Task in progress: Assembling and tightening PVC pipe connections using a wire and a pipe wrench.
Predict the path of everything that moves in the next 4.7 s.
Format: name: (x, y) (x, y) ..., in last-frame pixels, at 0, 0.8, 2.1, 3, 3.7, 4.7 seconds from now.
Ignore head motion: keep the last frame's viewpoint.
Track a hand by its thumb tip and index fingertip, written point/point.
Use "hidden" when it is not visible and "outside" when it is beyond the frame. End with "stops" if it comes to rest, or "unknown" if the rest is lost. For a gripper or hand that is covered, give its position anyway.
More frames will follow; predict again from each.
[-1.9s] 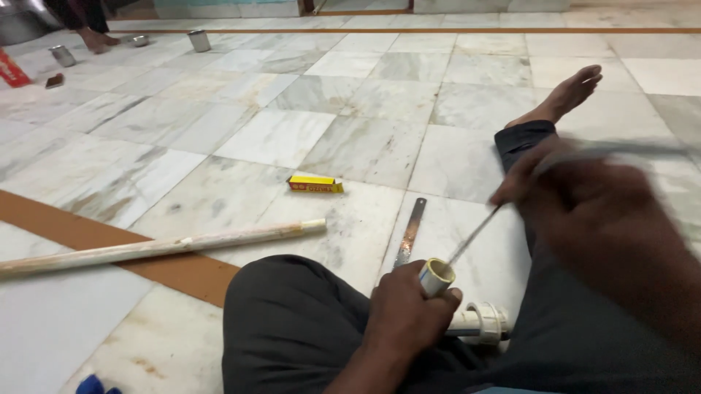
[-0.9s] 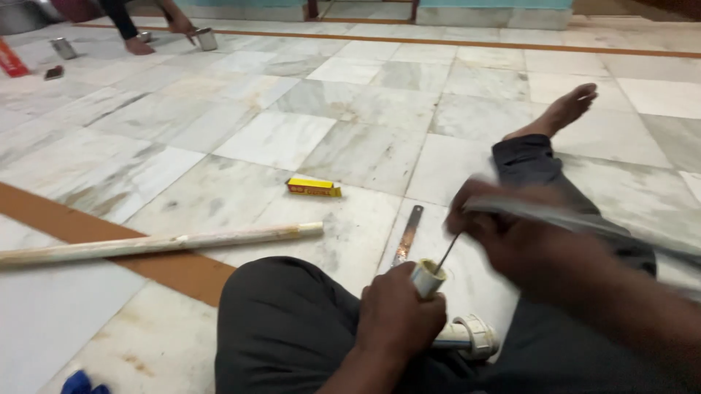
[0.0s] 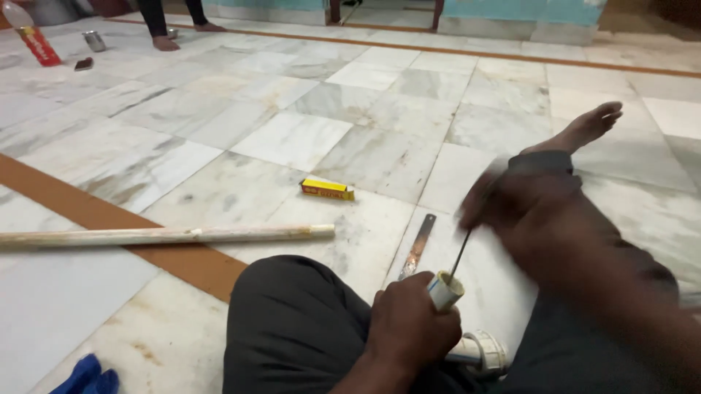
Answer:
white PVC elbow pipe assembly with union fitting: (455, 346) (446, 342) (443, 344) (441, 349) (445, 342) (402, 256)
coiled steel wire: (482, 202) (571, 158) (564, 143) (566, 173) (581, 156) (553, 142)
left hand: (443, 303)/(436, 297) (437, 300)/(431, 296) (430, 302)/(426, 299) (430, 299)/(425, 295) (431, 300)/(428, 294) (438, 217)/(401, 183)
right hand: (458, 225)/(456, 228) (460, 228)/(484, 241) (461, 203)/(483, 224) (455, 221)/(474, 244) (457, 218)/(479, 240) (575, 190)/(587, 214)

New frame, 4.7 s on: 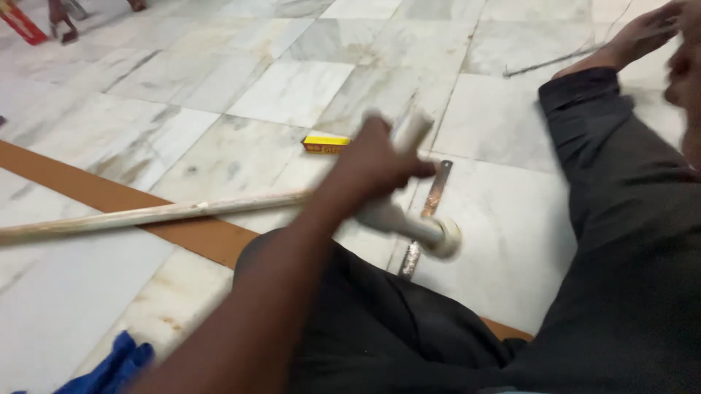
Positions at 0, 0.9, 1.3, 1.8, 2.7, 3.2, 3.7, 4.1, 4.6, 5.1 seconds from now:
white PVC elbow pipe assembly with union fitting: (394, 219) (364, 173) (335, 149) (328, 173) (374, 243) (383, 276) (389, 282) stops
coiled steel wire: (570, 57) (641, 82) (624, 86) (630, 84) (534, 178) stops
long stained PVC pipe: (153, 214) (153, 214) (153, 214) (153, 214) (153, 214) (161, 222) (183, 213) (175, 232) (178, 232) (185, 224)
left hand: (431, 170)/(389, 134) (404, 127)/(377, 108) (369, 92)/(341, 77) (331, 110)/(317, 118) (349, 178)/(363, 192) (284, 177)/(287, 190) (319, 179)/(325, 188) (277, 182)/(289, 195) (263, 183)/(276, 204) (270, 185)/(280, 201)
right hand: (600, 115)/(616, 142) (556, 112)/(563, 138) (550, 113)/(555, 135) (566, 103)/(566, 112) (375, 277)/(379, 242) (401, 296)/(398, 262) (385, 252)/(402, 212) (381, 228)/(389, 196) (356, 236)/(382, 221) (363, 239)/(379, 225)

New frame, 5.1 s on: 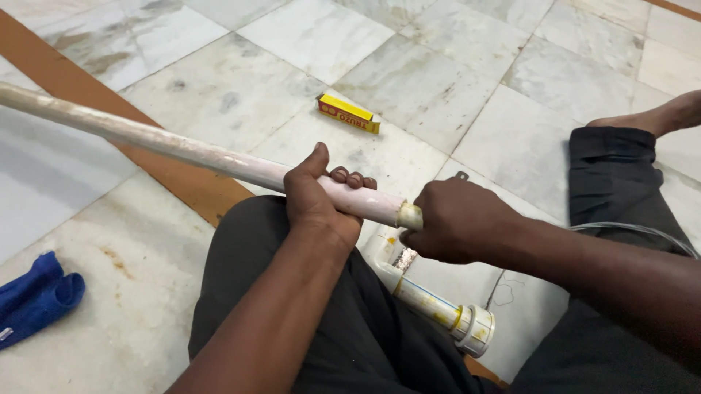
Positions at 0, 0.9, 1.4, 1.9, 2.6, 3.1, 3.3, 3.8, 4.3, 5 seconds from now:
long stained PVC pipe: (208, 155) (209, 147) (212, 128) (216, 122) (209, 121) (212, 121) (211, 125) (209, 109) (211, 91) (206, 77)
left hand: (319, 144)/(325, 166) (329, 148)/(327, 165) (343, 152)/(334, 166) (341, 161)/(337, 166) (342, 162)/(337, 166) (346, 160)/(338, 165) (347, 159)/(339, 166) (333, 141)/(335, 154) (336, 124)/(332, 147) (376, 153)/(370, 160)
right hand: (409, 244)/(426, 232) (406, 263)/(425, 259) (383, 258)/(433, 249) (403, 259)/(421, 254) (405, 253)/(421, 241) (394, 250)/(421, 247) (400, 255)/(416, 250) (433, 280)/(459, 286) (443, 297)/(466, 308) (429, 270)/(451, 285)

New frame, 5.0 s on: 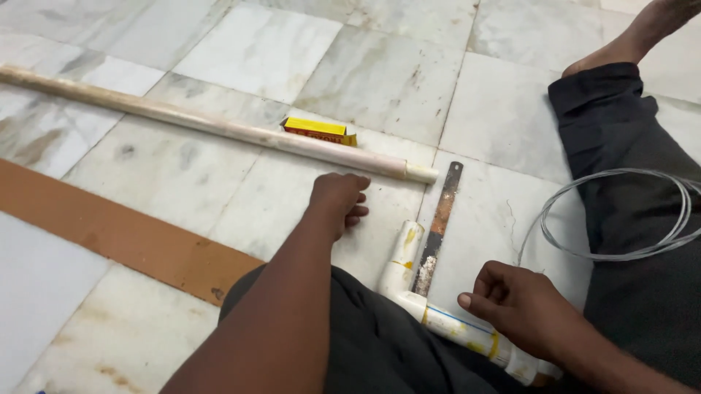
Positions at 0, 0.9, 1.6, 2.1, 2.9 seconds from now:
left hand: (366, 180)/(361, 186) (305, 163)/(295, 169) outside/(138, 382) outside/(146, 370) outside/(135, 385)
right hand: (457, 301)/(484, 311) (436, 310)/(459, 317) (365, 325)/(393, 310) (358, 303)/(394, 300) (340, 265)/(368, 284)

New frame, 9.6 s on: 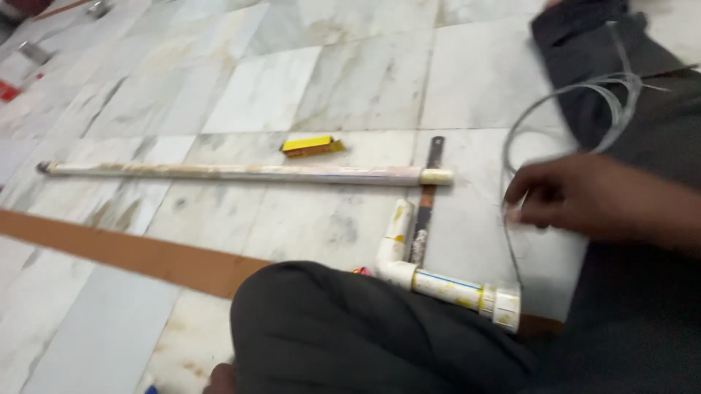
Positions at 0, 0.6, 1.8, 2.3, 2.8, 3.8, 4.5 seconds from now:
right hand: (509, 209)/(516, 201) (509, 253)/(520, 240) (489, 251)/(501, 246) (486, 252)/(499, 247) (485, 253)/(499, 245) (481, 253)/(493, 243) (479, 246)/(491, 231)

